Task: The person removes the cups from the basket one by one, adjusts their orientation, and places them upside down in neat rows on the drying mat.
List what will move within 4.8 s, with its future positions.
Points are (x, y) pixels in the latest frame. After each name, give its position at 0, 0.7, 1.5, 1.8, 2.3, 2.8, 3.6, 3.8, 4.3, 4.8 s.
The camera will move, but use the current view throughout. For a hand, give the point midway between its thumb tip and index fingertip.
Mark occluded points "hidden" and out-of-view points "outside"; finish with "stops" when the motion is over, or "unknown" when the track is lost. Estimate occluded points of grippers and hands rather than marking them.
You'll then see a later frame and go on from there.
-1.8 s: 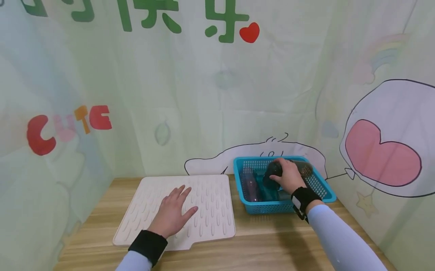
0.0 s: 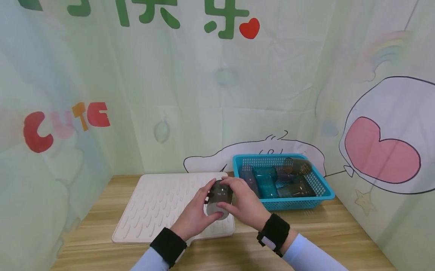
dark gray translucent cup: (220, 199) (212, 196) (183, 182) (171, 177) (152, 171) (147, 172) (152, 173) stops
left hand: (211, 196) (205, 192) (176, 179) (162, 174) (145, 167) stops
right hand: (211, 193) (219, 199) (217, 235) stops

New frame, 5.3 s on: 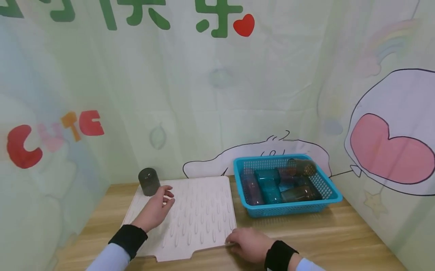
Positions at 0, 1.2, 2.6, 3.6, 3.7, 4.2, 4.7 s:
amber translucent cup: (298, 193) (298, 193) (297, 194) (294, 185) (291, 185) (271, 185) (254, 192)
left hand: (166, 192) (199, 245) (200, 248) (201, 248) (200, 248) (200, 248) (198, 243)
right hand: (220, 245) (219, 245) (289, 184) (286, 177) (284, 175) (267, 172) (244, 180)

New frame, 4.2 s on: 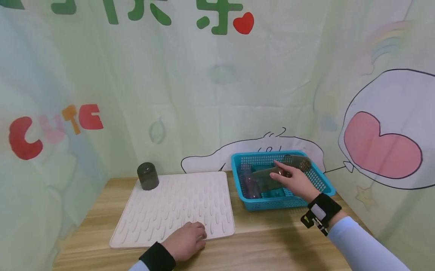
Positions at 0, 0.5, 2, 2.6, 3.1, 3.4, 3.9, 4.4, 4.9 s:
amber translucent cup: (268, 179) (251, 186) (222, 210) (216, 213) (201, 203) (194, 196) (173, 177) stops
left hand: (198, 239) (197, 235) (220, 207) (212, 207) (196, 197) (187, 188) (165, 172) stops
right hand: (264, 167) (242, 174) (213, 194) (214, 198) (213, 225) (215, 236) (218, 238) stops

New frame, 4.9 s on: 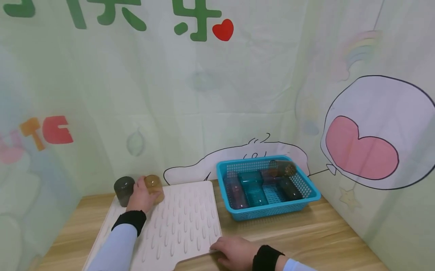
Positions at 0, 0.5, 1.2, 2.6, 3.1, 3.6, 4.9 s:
left hand: (145, 184) (146, 184) (143, 182) (173, 258) stops
right hand: (206, 254) (206, 255) (206, 254) (205, 253) (205, 250) (224, 204) (249, 195)

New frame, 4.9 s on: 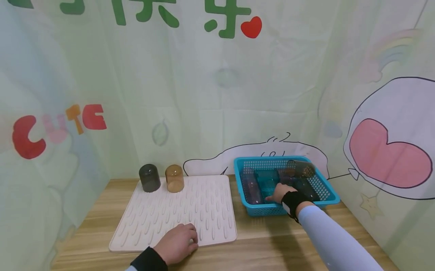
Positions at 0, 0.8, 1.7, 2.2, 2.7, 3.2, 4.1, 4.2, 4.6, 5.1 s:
teal translucent cup: (269, 189) (270, 186) (264, 182) (249, 193) (236, 209) (231, 217) (228, 225) (228, 225) (226, 226) (218, 221)
left hand: (189, 244) (190, 244) (190, 243) (190, 244) (191, 234) (209, 210) (226, 223) (225, 223) (222, 221) (213, 214)
right hand: (264, 192) (268, 184) (258, 176) (244, 186) (232, 200) (225, 207) (219, 209) stops

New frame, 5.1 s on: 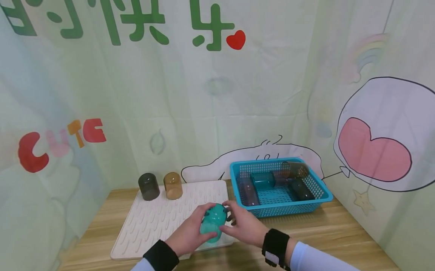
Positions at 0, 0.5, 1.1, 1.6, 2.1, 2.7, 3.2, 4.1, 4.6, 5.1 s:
teal translucent cup: (213, 223) (203, 208) (193, 185) (194, 182) (197, 183) stops
left hand: (209, 217) (196, 203) (185, 180) (186, 176) (189, 178) (190, 179) (188, 178) (191, 229) (189, 243) (189, 247)
right hand: (213, 214) (215, 234) (218, 243) stops

